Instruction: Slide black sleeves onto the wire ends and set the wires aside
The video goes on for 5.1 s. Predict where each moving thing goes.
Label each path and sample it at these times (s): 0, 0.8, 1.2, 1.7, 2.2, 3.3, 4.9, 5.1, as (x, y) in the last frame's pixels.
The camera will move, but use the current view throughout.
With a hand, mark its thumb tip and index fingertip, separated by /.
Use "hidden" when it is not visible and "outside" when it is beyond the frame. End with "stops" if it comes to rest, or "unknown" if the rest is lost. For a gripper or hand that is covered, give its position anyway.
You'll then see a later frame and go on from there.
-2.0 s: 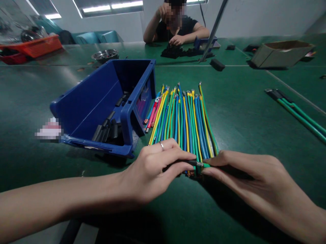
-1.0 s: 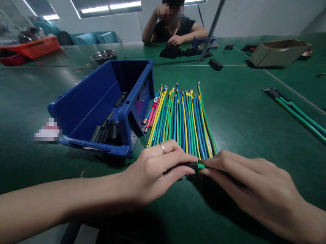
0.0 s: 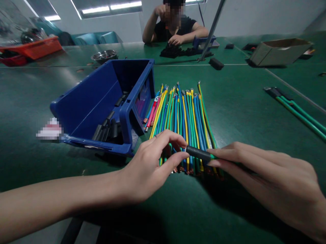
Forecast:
green and yellow wire with ring terminal: (216, 158) (216, 161) (221, 164) (226, 164) (222, 164) (209, 165) (221, 175) (214, 178)
black sleeve: (199, 154) (199, 158) (201, 161) (206, 161) (204, 162) (196, 162) (207, 172) (204, 178)
left hand: (185, 151)/(185, 147) (187, 158)/(189, 153) (191, 164)/(190, 160) (192, 164)/(194, 158) (184, 159)/(187, 169) (184, 152)/(179, 171) (193, 168)/(186, 178) (195, 173)/(185, 184)
right hand: (222, 161)/(212, 159) (219, 167)/(207, 158) (216, 166)/(207, 161) (215, 164)/(206, 157) (214, 164)/(204, 157) (217, 169)/(202, 157) (213, 178)/(208, 174) (213, 180)/(211, 185)

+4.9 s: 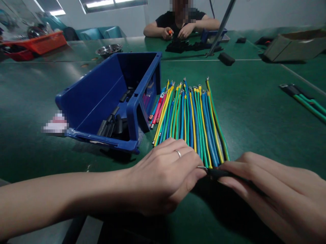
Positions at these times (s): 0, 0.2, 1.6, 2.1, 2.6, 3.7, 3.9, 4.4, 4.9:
green and yellow wire with ring terminal: (235, 178) (227, 180) (238, 202) (237, 196) (236, 190) (229, 148) (225, 149) (234, 143) (234, 148)
black sleeve: (219, 174) (215, 180) (218, 193) (212, 192) (221, 189) (200, 146) (203, 148) (207, 144) (205, 149)
left hand: (205, 169)/(196, 179) (208, 175)/(194, 185) (214, 188)/(201, 186) (192, 189)/(192, 192) (202, 197)/(194, 196) (187, 143)/(183, 167) (188, 145)/(183, 169) (192, 146)/(184, 162) (199, 154)/(197, 161)
right hand: (226, 181)/(219, 175) (225, 183)/(222, 187) unknown

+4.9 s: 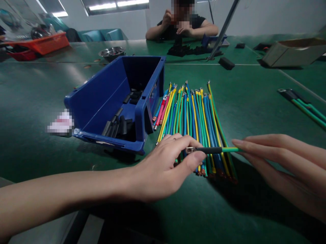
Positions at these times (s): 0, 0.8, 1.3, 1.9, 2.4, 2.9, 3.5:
green and yellow wire with ring terminal: (237, 150) (236, 146) (237, 146) (233, 141) (249, 114) (249, 115) (253, 118)
black sleeve: (209, 150) (201, 145) (202, 145) (198, 142) (220, 97) (234, 102) (235, 99)
left hand: (205, 155)/(201, 162) (197, 147)/(192, 161) (197, 148)/(193, 161) (194, 143)/(188, 157) (199, 164)/(208, 149) (202, 176)/(204, 150) unknown
right hand: (245, 157)/(234, 149) (241, 150)/(241, 149) (247, 151)/(244, 147) (248, 147)/(236, 144) (252, 124)/(252, 118) (247, 121)/(253, 122) (257, 129)/(265, 128)

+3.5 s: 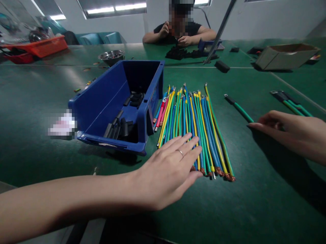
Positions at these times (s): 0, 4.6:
green and yellow wire with ring terminal: (248, 119) (306, 105)
black sleeve: (230, 100) (284, 97)
right hand: (251, 129)/(259, 128) (286, 105)/(306, 109)

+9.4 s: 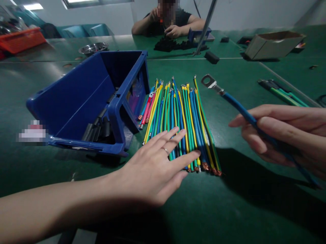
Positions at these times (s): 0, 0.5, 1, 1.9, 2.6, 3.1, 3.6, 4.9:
blue wire with ring terminal: (257, 125) (269, 129) (282, 133) (219, 146) (215, 135) (214, 136) (214, 135) (235, 138)
left hand: (185, 171)/(196, 154) (184, 172)/(196, 156) (184, 171)/(198, 156) (184, 171)/(197, 154) (186, 167)/(184, 138) (168, 231)/(198, 199) (107, 124)/(110, 133) (106, 125)/(99, 145)

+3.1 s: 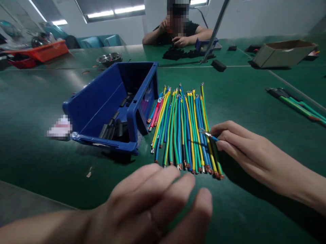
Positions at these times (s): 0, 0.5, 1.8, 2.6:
blue wire with ring terminal: (219, 141) (218, 140) (238, 143) (237, 151)
left hand: (175, 217)/(201, 193) (123, 125)/(124, 133) (122, 126)/(116, 142) (99, 129)/(102, 116)
right hand: (219, 146)/(215, 151) (218, 146)/(215, 149) (226, 144)/(221, 148) (226, 151)/(220, 155)

